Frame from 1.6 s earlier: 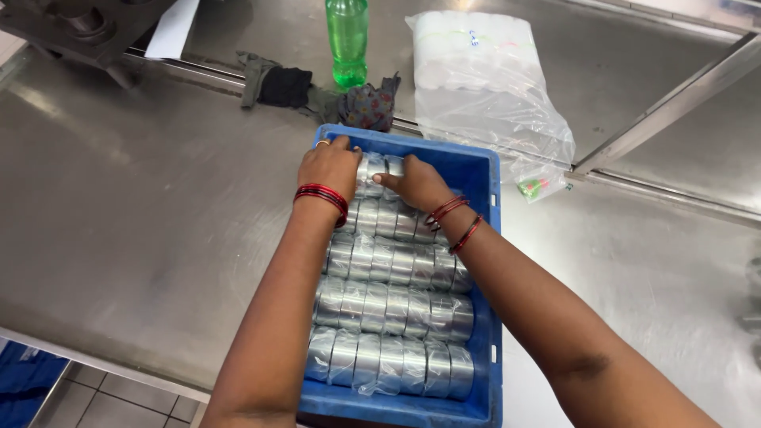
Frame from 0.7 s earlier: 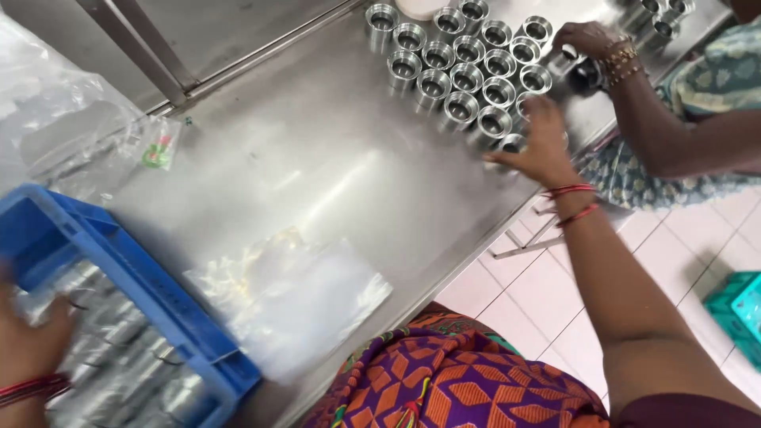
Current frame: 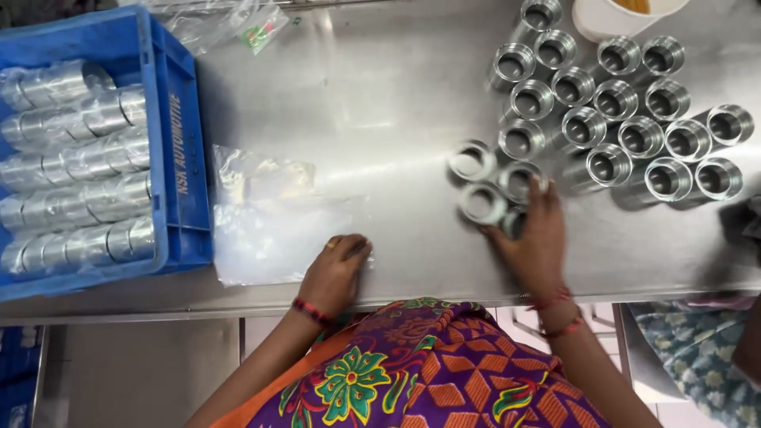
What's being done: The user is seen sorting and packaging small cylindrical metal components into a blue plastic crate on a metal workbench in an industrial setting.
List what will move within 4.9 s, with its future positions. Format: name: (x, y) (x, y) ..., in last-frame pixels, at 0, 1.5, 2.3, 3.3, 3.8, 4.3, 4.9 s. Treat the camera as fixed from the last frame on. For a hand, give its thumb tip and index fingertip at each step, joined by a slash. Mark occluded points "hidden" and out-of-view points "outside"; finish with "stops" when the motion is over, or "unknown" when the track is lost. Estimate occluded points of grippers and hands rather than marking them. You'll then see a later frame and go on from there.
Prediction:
threaded metal ring: (515, 224) (317, 219) (220, 107) stops
threaded metal ring: (482, 202) (408, 170) (389, 172) (304, 210) (307, 203) (273, 146) (251, 114)
threaded metal ring: (472, 160) (393, 112) (393, 112) (393, 112) (393, 112) (393, 112) (365, 209)
threaded metal ring: (520, 182) (448, 152) stops
left hand: (352, 263)/(367, 246) (349, 233)/(354, 205) (326, 233)/(324, 236) (317, 219)/(321, 211) (334, 218)/(334, 193) (332, 250)/(331, 241) (322, 209)/(320, 205)
right hand: (480, 234)/(532, 176) (371, 228)/(381, 210) (401, 204)/(392, 152) (325, 228)/(339, 195) (342, 223)/(349, 199) (354, 177)/(344, 151) (357, 225)/(366, 190)

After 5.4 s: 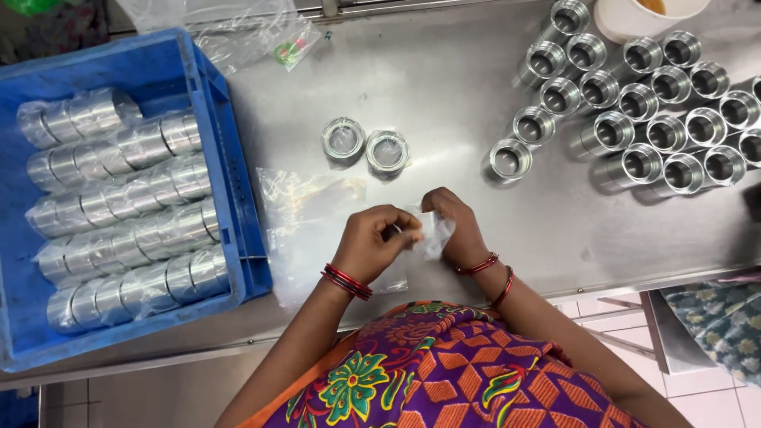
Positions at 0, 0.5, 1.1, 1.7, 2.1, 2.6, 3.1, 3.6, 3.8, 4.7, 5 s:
threaded metal ring: (430, 231) (433, 219) (438, 123) stops
threaded metal ring: (509, 159) (509, 159) (511, 175) (466, 241) (426, 228) (432, 220) (454, 99) stops
threaded metal ring: (533, 126) (533, 126) (533, 126) (533, 126) (533, 126) (533, 126) (533, 126) (469, 232) (470, 222) (444, 220) (473, 195)
left hand: (417, 234)/(417, 216) (418, 226)/(412, 203) (397, 240)/(393, 239) (445, 238)/(441, 235) (428, 247)/(423, 223) (415, 234)/(412, 205) (417, 265)/(416, 258) (414, 240)/(413, 234) (430, 235)/(428, 230) (427, 231)/(424, 208) (393, 265)/(396, 259)
right hand: (416, 228)/(426, 213) (423, 233)/(433, 213) (512, 207)/(507, 158) (452, 265)/(440, 210) (422, 237)/(433, 219) (438, 231)/(443, 211) (478, 172)/(477, 127) (466, 257)/(459, 210) (456, 230)/(455, 200) (442, 235)/(447, 214) (461, 227)/(465, 205)

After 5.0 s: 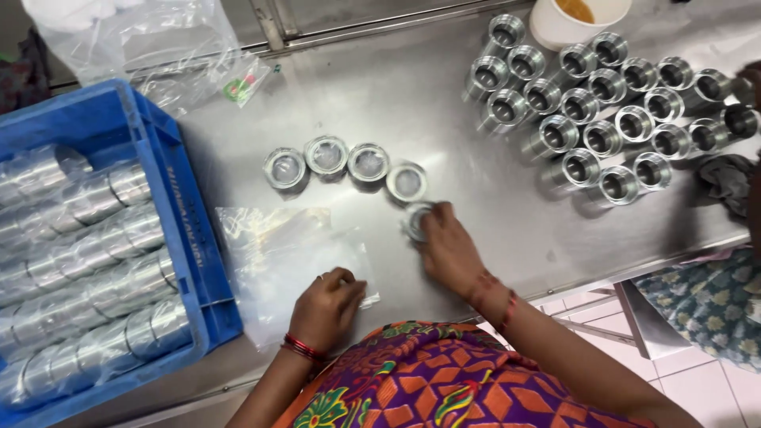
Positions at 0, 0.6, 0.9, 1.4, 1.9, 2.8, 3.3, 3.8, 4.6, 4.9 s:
threaded metal ring: (420, 221) (351, 127) stops
threaded metal ring: (507, 107) (472, 152) (398, 244) (378, 245) (401, 243) (408, 181) (380, 159) stops
threaded metal ring: (489, 74) (489, 74) (489, 74) (489, 74) (489, 74) (489, 74) (471, 113) (428, 239) (405, 233) (483, 190)
left hand: (361, 293)/(363, 286) (370, 254)/(365, 254) (378, 251)/(376, 245) (379, 247)/(377, 242) (386, 250)/(382, 228) (362, 288)/(368, 283) (361, 253)/(357, 252) (396, 256)/(393, 253) (394, 246)/(390, 232) (342, 270)/(341, 254)
right hand: (425, 246)/(426, 224) (461, 174)/(472, 135) (410, 253)/(409, 207) (370, 263)/(376, 216) (394, 246)/(401, 231) (412, 204)/(412, 184) (473, 138)/(468, 91) (422, 264)/(406, 221) (402, 246)/(405, 243) (482, 207)/(489, 191)

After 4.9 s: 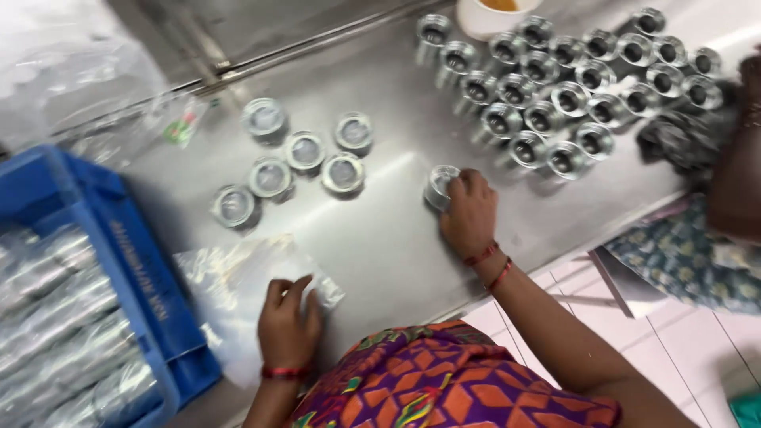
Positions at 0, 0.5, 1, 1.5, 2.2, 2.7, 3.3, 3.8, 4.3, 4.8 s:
threaded metal ring: (444, 187) (308, 152) stops
threaded metal ring: (565, 159) (568, 161) (477, 167) (406, 246) (352, 259) (362, 257) (362, 230) (313, 193) stops
threaded metal ring: (528, 150) (528, 150) (442, 162) (396, 176) (396, 176) (396, 176) (396, 176) (396, 176) (346, 259) (340, 270)
threaded metal ring: (501, 120) (501, 120) (410, 134) (377, 138) stops
threaded metal ring: hidden (592, 138) (475, 129) (415, 126) stops
threaded metal ring: hidden (543, 118) (442, 113) (379, 104) stops
left hand: (312, 293)/(309, 278) (357, 296)/(362, 287) (364, 292)/(360, 286) (350, 278)/(347, 269) (343, 286)/(334, 256) (357, 272)/(348, 255) (328, 292)/(330, 282) (331, 290)/(330, 284) (313, 274)/(311, 272) (308, 289)/(301, 284)
right hand: (442, 205)/(445, 188) (544, 187)/(627, 118) (451, 199)/(498, 117) (401, 265)/(410, 207) (349, 265)/(356, 253) (358, 275)/(362, 251) (366, 256)/(373, 184) (359, 193)/(347, 158) (364, 267)/(363, 229) (359, 303)/(337, 259)

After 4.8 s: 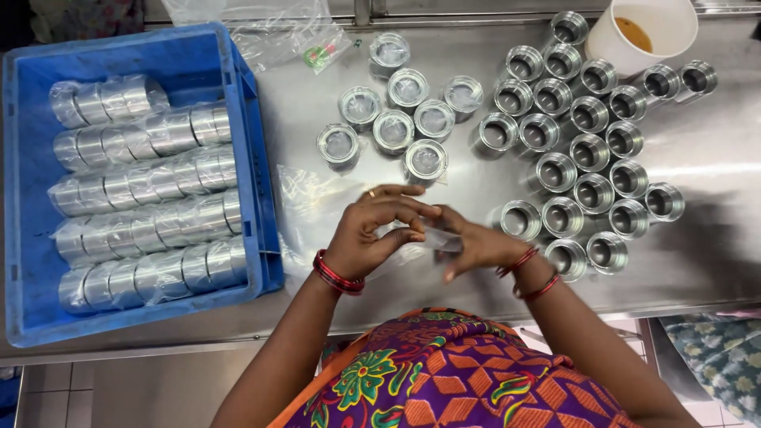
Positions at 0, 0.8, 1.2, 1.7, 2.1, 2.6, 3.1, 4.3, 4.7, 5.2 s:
threaded metal ring: (442, 235) (444, 217) (484, 163) stops
threaded metal ring: (520, 220) (520, 220) (493, 233) (455, 252) (444, 243) (434, 234) (490, 210) (496, 185) stops
threaded metal ring: (498, 131) (498, 131) (498, 131) (498, 131) (498, 131) (498, 131) (498, 131) (490, 250) (469, 256) (425, 237)
left hand: (422, 239)/(420, 231) (423, 232)/(416, 211) (411, 244)/(416, 241) (412, 247)/(409, 244) (443, 238)/(441, 229) (418, 239)/(420, 223) (389, 240)/(393, 221) (415, 258)/(412, 253) (440, 254)/(438, 249) (423, 256)/(421, 223)
right hand: (438, 274)/(426, 227) (429, 236)/(438, 222) (482, 228)/(494, 160) (461, 273)/(458, 221) (428, 285)/(416, 222) (442, 254)/(442, 230) (487, 242)/(491, 215) (488, 280)/(484, 234) (462, 274)/(451, 243) (425, 245)/(437, 233)

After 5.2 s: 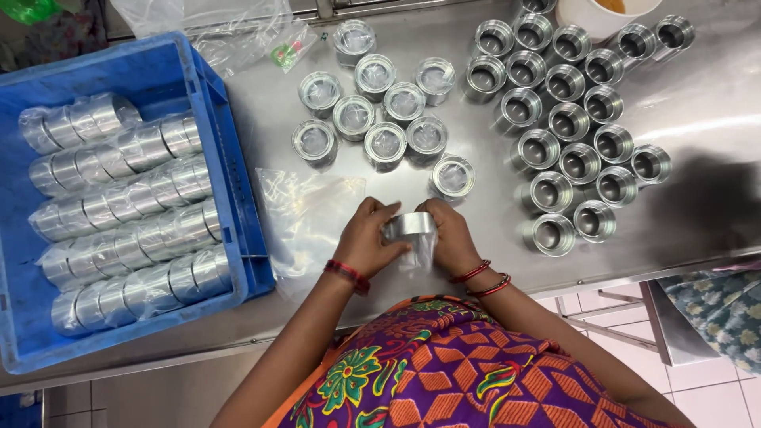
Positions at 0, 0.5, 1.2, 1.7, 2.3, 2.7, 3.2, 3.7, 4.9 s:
threaded metal ring: (409, 225) (443, 225) (442, 194) stops
threaded metal ring: (551, 191) (551, 191) (552, 191) (461, 235) (418, 239) (418, 240) (496, 208) (485, 191) (485, 191)
threaded metal ring: (553, 233) (553, 233) (553, 233) (553, 233) (553, 233) (553, 233) (553, 233) (532, 242) (424, 252)
left hand: (406, 244)/(401, 211) (400, 232)/(388, 199) (394, 239)/(395, 233) (394, 245)/(393, 242) (408, 237)/(405, 232) (407, 249)/(401, 237) (362, 225)/(365, 213) (397, 255)/(396, 249) (416, 271)/(416, 244)
right hand: (409, 233)/(420, 219) (451, 229)/(453, 216) (537, 200)/(580, 170) (453, 259)/(465, 202) (404, 250)/(404, 229) (422, 256)/(422, 227) (497, 226)/(496, 209) (530, 272)/(534, 221) (417, 257)/(432, 236)

